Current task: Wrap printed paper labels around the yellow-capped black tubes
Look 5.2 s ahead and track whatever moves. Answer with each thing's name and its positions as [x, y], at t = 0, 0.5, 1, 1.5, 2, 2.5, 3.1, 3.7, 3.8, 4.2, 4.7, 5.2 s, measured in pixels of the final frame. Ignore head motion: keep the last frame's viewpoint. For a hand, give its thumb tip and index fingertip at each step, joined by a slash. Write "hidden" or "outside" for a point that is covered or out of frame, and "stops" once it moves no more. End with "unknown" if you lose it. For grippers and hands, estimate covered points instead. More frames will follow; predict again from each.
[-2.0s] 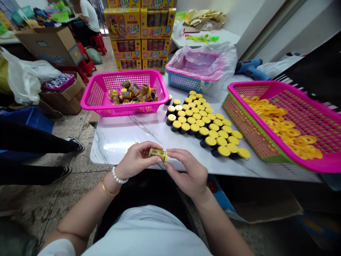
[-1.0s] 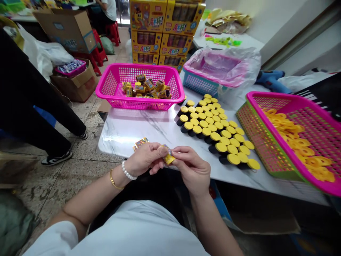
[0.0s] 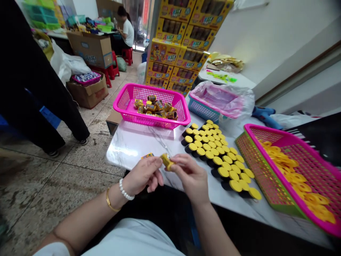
yellow printed label sleeve: hidden [150, 156] [181, 159] [184, 164] [180, 166] [178, 167] [172, 165] [170, 163] [169, 162] [167, 157] [171, 160] [172, 163]
yellow-capped black tube: [191, 149] [191, 149] [191, 149] [191, 149] [191, 149] [191, 149] [191, 149] [194, 146] [197, 144] [184, 159] [186, 164] [181, 167]
left hand: [163, 157]/[164, 164] [149, 154]/[147, 156] [170, 161]/[170, 157] [177, 166]/[179, 166] [173, 163]/[171, 165] [171, 164]/[173, 164] [174, 169]/[168, 168] [172, 163]/[164, 162] [170, 161]/[162, 160] [168, 156]/[163, 156] [174, 157]/[166, 157] [174, 159]/[168, 163]
right hand: [173, 162]/[172, 158] [172, 140]/[168, 138] [183, 157]/[175, 162] [187, 163]/[177, 167] [183, 166]/[176, 171] [180, 167]/[173, 178] [174, 170]/[171, 181] [192, 147]/[188, 145] [192, 147]/[188, 144] [188, 163]/[188, 154] [188, 168]/[189, 160] [181, 172]/[186, 164]

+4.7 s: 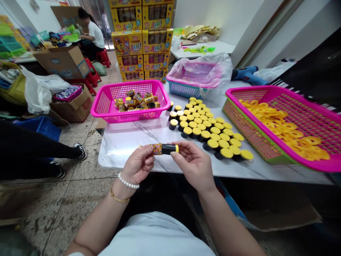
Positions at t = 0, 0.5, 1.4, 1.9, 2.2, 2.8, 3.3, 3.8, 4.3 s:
yellow printed label sleeve: [156, 149] [156, 152] [157, 159] [154, 158] [151, 156] [154, 163] [143, 107] hidden hidden
yellow-capped black tube: [169, 149] [166, 153] [159, 160] [155, 159] [153, 157] [154, 164] [144, 107] hidden hidden
yellow printed label sleeve: hidden hidden hidden hidden hidden hidden [135, 156] [139, 154] [155, 118]
left hand: [156, 146]/[151, 148] [155, 148]/[153, 153] [160, 158]/[160, 152] [156, 154]/[155, 157] [159, 159]/[156, 155] [152, 153]/[152, 163] [133, 110]/[139, 128] [141, 148]/[142, 149] [157, 121]/[150, 122]
right hand: [170, 152]/[172, 145] [166, 158]/[169, 149] [164, 163]/[163, 156] [161, 163]/[159, 158] [155, 164]/[159, 160] [156, 167]/[156, 159] [143, 109]/[147, 102] [170, 113]/[168, 113] [157, 116]/[156, 123]

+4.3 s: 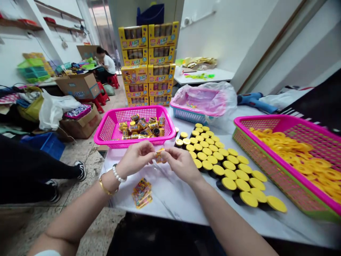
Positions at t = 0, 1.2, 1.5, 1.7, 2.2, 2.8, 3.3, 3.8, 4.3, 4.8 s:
yellow printed label sleeve: [159, 154] [166, 147] [166, 147] [164, 149] [157, 149] [155, 151] [152, 151] [151, 150] [151, 150] [153, 152]
yellow-capped black tube: [178, 144] [178, 144] [178, 144] [178, 144] [178, 144] [178, 144] [175, 150] [166, 150] stops
left hand: [161, 156]/[155, 155] [149, 146]/[149, 149] [152, 150]/[155, 152] [154, 152]/[157, 150] [157, 153]/[158, 153] [157, 149]/[153, 153] [151, 148]/[148, 151] [153, 146]/[150, 150] [153, 147]/[151, 150] [154, 149]/[153, 153]
right hand: [162, 150]/[160, 155] [169, 145]/[168, 159] [171, 145]/[168, 159] [168, 146]/[167, 160] [161, 151]/[163, 162] [161, 151]/[166, 154] [173, 150]/[176, 144] [165, 150]/[166, 146] [163, 153]/[166, 149] [164, 151]/[171, 150]

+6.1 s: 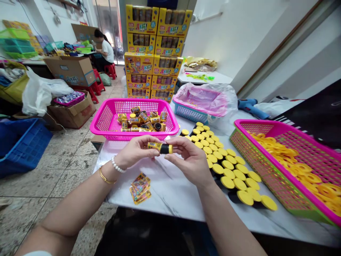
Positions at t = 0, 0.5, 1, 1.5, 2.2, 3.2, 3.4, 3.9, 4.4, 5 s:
yellow printed label sleeve: [154, 147] [155, 148] [157, 144] [156, 152] [125, 123] hidden hidden hidden hidden hidden
yellow-capped black tube: [164, 149] [159, 148] [161, 145] [157, 154] [125, 123] hidden hidden hidden hidden hidden
yellow printed label sleeve: hidden hidden hidden hidden [141, 185] [150, 159] [152, 161] [156, 167] [143, 165] [131, 169]
yellow-capped black tube: hidden hidden hidden hidden [194, 161] hidden hidden hidden [178, 159] [173, 161]
left hand: [161, 153]/[161, 143] [162, 154]/[161, 144] [162, 145]/[159, 143] [158, 138]/[156, 151] [137, 119]/[133, 118] [150, 156]/[148, 155] [152, 163]/[146, 154] [150, 166]/[149, 165] [145, 164]/[144, 165] [131, 167]/[130, 163]
right hand: [163, 155]/[167, 144] [162, 154]/[164, 146] [164, 151]/[166, 144] [160, 156]/[161, 148] [188, 160]/[195, 157] [162, 153]/[164, 155] [154, 157]/[156, 162] [161, 153]/[162, 167] unknown

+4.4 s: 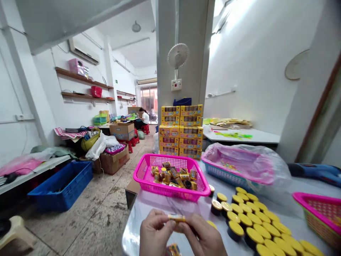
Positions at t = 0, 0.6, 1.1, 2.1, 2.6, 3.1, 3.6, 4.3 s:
yellow printed label sleeve: [176, 218] [166, 221] [168, 224] [174, 222] [178, 218] [178, 215] [182, 217] [177, 223]
yellow-capped black tube: [212, 227] [211, 236] [189, 220] [186, 227] [185, 220] [181, 218] [184, 219] [181, 226]
left hand: [178, 221]/[177, 225] [165, 222]/[163, 219] [166, 222]/[166, 220] [176, 218]/[173, 222] [182, 221]/[182, 211] [183, 224]/[183, 212] [185, 212]/[184, 220] [181, 210]/[183, 229]

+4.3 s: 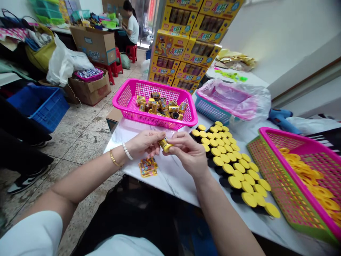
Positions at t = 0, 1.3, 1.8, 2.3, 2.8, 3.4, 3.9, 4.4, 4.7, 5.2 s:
yellow printed label sleeve: [164, 144] [177, 110] hidden hidden hidden hidden hidden hidden hidden hidden
yellow-capped black tube: [165, 145] [177, 111] hidden hidden hidden hidden hidden hidden hidden hidden
yellow printed label sleeve: hidden [157, 168] [152, 164] [149, 156] [170, 165] [159, 168] [159, 162] [153, 164] [140, 162] [148, 163]
yellow-capped black tube: hidden hidden [194, 134] [194, 134] [194, 134] [194, 134] [194, 134] [194, 134] [190, 138] [178, 163]
left hand: [168, 132]/[164, 146] [184, 105]/[169, 116] [147, 162]/[146, 162] [151, 148]/[144, 149] [157, 158]/[149, 159] [154, 157]/[157, 159] [155, 160]/[155, 162] [146, 158]/[142, 156] [140, 155]/[136, 155] [150, 155]/[148, 156]
right hand: [170, 149]/[171, 142] [194, 139]/[193, 134] [202, 151]/[207, 150] [199, 150]/[201, 153] [170, 153]/[164, 159] [168, 157]/[161, 165] [160, 159]/[159, 163] [167, 150]/[170, 153] [190, 145]/[192, 139] [177, 167]/[179, 153]

